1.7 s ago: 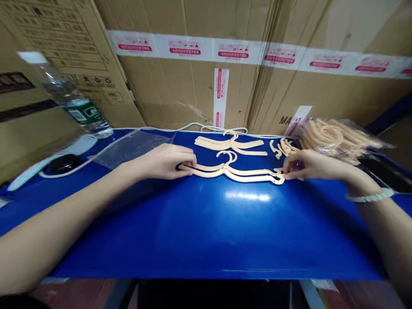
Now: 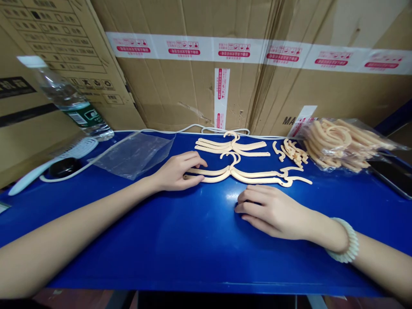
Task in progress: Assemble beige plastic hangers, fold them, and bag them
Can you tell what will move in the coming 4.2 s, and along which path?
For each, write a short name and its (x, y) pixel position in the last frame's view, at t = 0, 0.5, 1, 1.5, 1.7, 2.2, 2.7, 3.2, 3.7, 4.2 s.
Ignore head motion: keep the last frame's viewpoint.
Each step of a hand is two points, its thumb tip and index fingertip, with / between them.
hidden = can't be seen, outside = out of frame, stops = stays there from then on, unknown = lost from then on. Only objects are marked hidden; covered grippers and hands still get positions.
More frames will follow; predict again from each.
beige plastic hanger: (232, 149) (232, 149) (232, 149) (232, 149) (232, 149) (232, 149) (234, 142) (231, 139) (231, 144) (230, 144)
left hand: (203, 176)/(206, 169) (202, 166)/(197, 169) (200, 159)/(202, 160) (200, 158)/(206, 148) (200, 159)/(206, 149) (199, 155)/(204, 148) (199, 155)/(203, 145) (200, 155)/(206, 144) (201, 157)/(204, 158) (200, 158)/(204, 156)
right hand: (245, 215)/(237, 214) (247, 216)/(238, 214) (247, 215)/(239, 214) (245, 215)/(239, 216) (244, 216)/(238, 217) (273, 157)/(263, 147) (269, 157)/(267, 158) (270, 160)/(270, 164) (284, 157)/(278, 154) (281, 159)/(278, 162)

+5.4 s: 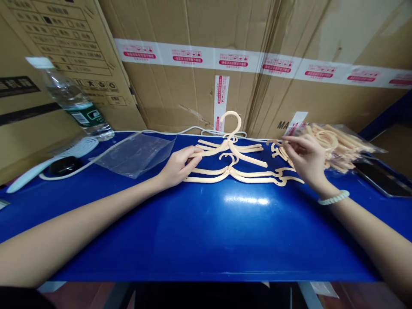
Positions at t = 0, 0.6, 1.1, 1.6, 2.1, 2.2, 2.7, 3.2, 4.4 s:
beige plastic hanger: (229, 143) (227, 143) (226, 144) (229, 148) (230, 150) (230, 146) (227, 145) (227, 169) (229, 170)
small beige hanger extension: (278, 142) (270, 140) (282, 145) (276, 147) (281, 149) (283, 148) (294, 140) (286, 173) (283, 174)
left hand: (201, 157)/(205, 155) (200, 156)/(204, 154) (198, 155)/(201, 154) (198, 156)/(202, 154) (199, 158)/(204, 157) (200, 158)/(204, 157) (199, 161)/(200, 160) (195, 174)/(191, 176) (204, 181)/(206, 172)
right hand: (285, 142)/(281, 139) (278, 146)/(280, 146) (271, 152)/(272, 154) (263, 158)/(269, 159) (268, 160)/(272, 162) (268, 160)/(273, 161) (282, 144)/(281, 138) (292, 172)/(291, 172) (274, 180)/(269, 164)

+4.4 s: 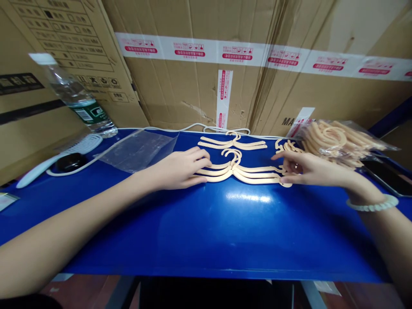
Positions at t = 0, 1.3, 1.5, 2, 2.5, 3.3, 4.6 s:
left hand: (207, 178)/(210, 169) (211, 170)/(211, 171) (210, 171)/(209, 173) (210, 172)/(211, 173) (211, 170)/(214, 171) (205, 152)/(210, 148) (215, 147)/(216, 147)
right hand: (279, 178)/(274, 162) (242, 207)/(236, 208) (243, 207)/(235, 208) (247, 204)/(234, 205) (247, 200)/(236, 205) (247, 203)/(236, 207) (282, 151)/(278, 154)

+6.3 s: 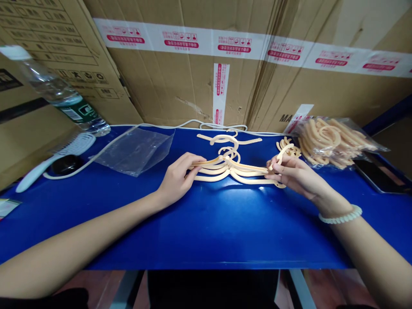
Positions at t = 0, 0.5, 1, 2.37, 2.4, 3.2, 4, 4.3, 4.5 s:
beige plastic hanger: (229, 173) (229, 173) (229, 173) (229, 173) (229, 173) (226, 170) (222, 169) stops
beige plastic hanger: (231, 162) (231, 162) (231, 162) (231, 162) (231, 162) (227, 156) stops
beige plastic hanger: (230, 169) (230, 169) (230, 169) (230, 169) (230, 169) (228, 161) stops
beige plastic hanger: (227, 159) (227, 161) (227, 152) (229, 172) (229, 171) (227, 165) (224, 164) stops
small beige hanger extension: (283, 171) (283, 171) (283, 171) (283, 171) (283, 171) (276, 165) hidden hidden hidden
small beige hanger extension: (282, 154) (276, 156) (284, 154) (284, 175) (284, 175) (279, 170) hidden hidden hidden
left hand: (200, 165)/(206, 163) (200, 165)/(206, 164) (200, 167)/(208, 165) (199, 180)/(196, 183) (199, 179)/(196, 183) (202, 173)/(204, 165) (198, 170)/(208, 162) (198, 168)/(208, 159) (198, 167)/(207, 158)
right hand: (272, 165)/(274, 166) (268, 168)/(271, 169) (265, 169)/(272, 168) (288, 180)/(291, 180) (288, 179)/(290, 180) (274, 180)/(272, 161) (270, 176)/(262, 163) stops

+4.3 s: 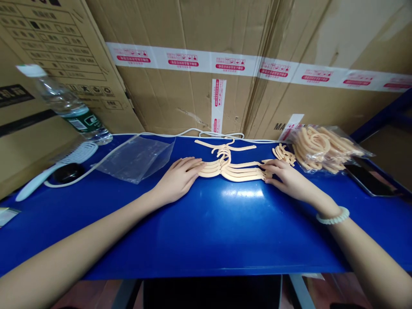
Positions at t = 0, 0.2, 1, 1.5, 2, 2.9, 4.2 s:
beige plastic hanger: (227, 146) (227, 146) (227, 146) (227, 146) (227, 147) (225, 138) (220, 166)
small beige hanger extension: hidden hidden (294, 156) (291, 161) (287, 156) (300, 153) (274, 163)
left hand: (197, 174)/(207, 165) (197, 173)/(206, 165) (198, 179)/(206, 172) (195, 171)/(204, 167) (206, 148)/(212, 144) (206, 143)/(208, 141) (200, 171)/(208, 170)
right hand: (265, 177)/(257, 170) (266, 178)/(260, 170) (295, 159)/(289, 157) (293, 163)/(284, 159) (288, 163)/(284, 163) (300, 148)/(299, 148) (262, 171)/(260, 174)

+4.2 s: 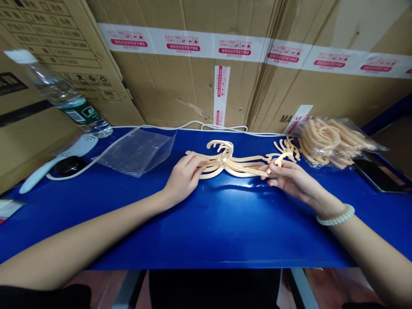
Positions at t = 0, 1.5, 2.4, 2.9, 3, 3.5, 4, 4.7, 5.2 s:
beige plastic hanger: (223, 160) (225, 162) (226, 162) (223, 147) (224, 150) (222, 174) stops
small beige hanger extension: (281, 158) (284, 159) (285, 158) (304, 149) (295, 158) (278, 178) (279, 179) stops
bunch of small beige hanger parts: (288, 149) (288, 149) (288, 149) (288, 149) (288, 149) (288, 149) (288, 149) (292, 152) (274, 143)
left hand: (202, 165)/(210, 164) (203, 168)/(211, 167) (205, 171)/(213, 168) (201, 163)/(208, 158) (200, 162)/(206, 160) (204, 181)/(202, 180) (210, 178)/(215, 161) stops
right hand: (268, 166)/(265, 169) (272, 169)/(276, 170) (268, 169)/(273, 172) (307, 148)/(304, 146) (300, 158)/(297, 157) (282, 178)/(281, 176) (259, 175)/(252, 160) (274, 145)/(277, 142) (281, 144)/(270, 142)

